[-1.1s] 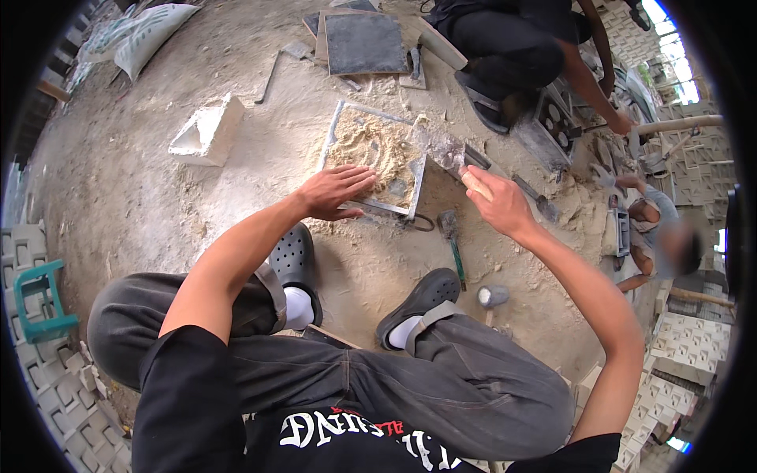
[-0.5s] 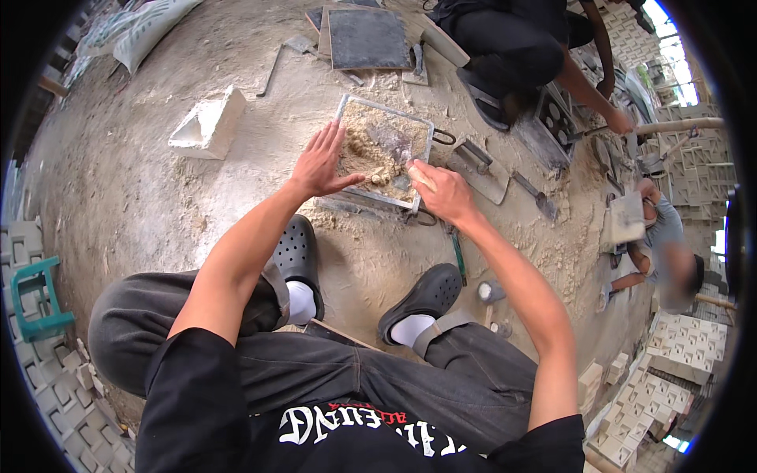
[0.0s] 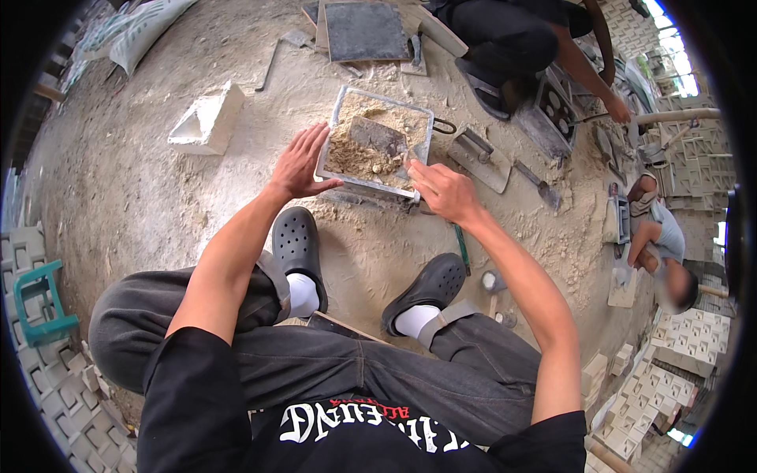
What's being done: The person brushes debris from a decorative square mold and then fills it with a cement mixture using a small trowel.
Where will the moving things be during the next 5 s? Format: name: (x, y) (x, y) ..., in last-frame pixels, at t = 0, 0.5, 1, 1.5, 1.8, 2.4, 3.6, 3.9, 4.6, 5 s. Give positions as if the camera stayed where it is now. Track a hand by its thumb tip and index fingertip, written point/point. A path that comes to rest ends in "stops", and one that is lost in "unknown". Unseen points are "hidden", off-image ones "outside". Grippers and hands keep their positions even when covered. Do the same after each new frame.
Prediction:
small trowel with wooden handle: (388, 143) (392, 164) (395, 163) (383, 160) (394, 138) (450, 130) (394, 142) (402, 137) (391, 125) (405, 135)
left hand: (342, 183)/(328, 127) (360, 193)/(345, 134) (351, 190)/(334, 133) (353, 183)/(324, 131) (365, 168)/(334, 126) (417, 145)/(400, 102) (366, 174)/(354, 121) (366, 166)/(347, 118) (371, 160)/(351, 112) (373, 150)/(354, 107)
right hand: (417, 184)/(411, 162) (426, 212)/(419, 189) (427, 212)/(420, 192) (411, 206)/(405, 183) (413, 181)/(416, 157) (454, 166)/(463, 149) (410, 182)/(410, 160) (411, 177)/(414, 155) (402, 156)/(406, 141) (416, 153)/(413, 159)

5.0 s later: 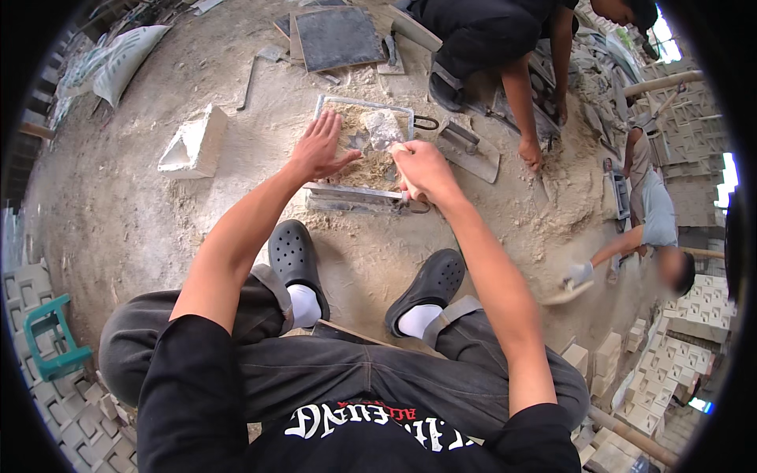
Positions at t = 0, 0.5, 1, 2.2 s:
small trowel with wooden handle: (388, 137) (434, 132) (415, 131) (388, 170)
left hand: (359, 155)/(336, 114) (409, 144)/(379, 103) (363, 180)/(373, 132) unknown
right hand: (400, 154)/(399, 159) (444, 147)/(444, 147) (428, 156)/(431, 145) (429, 207)/(419, 189)

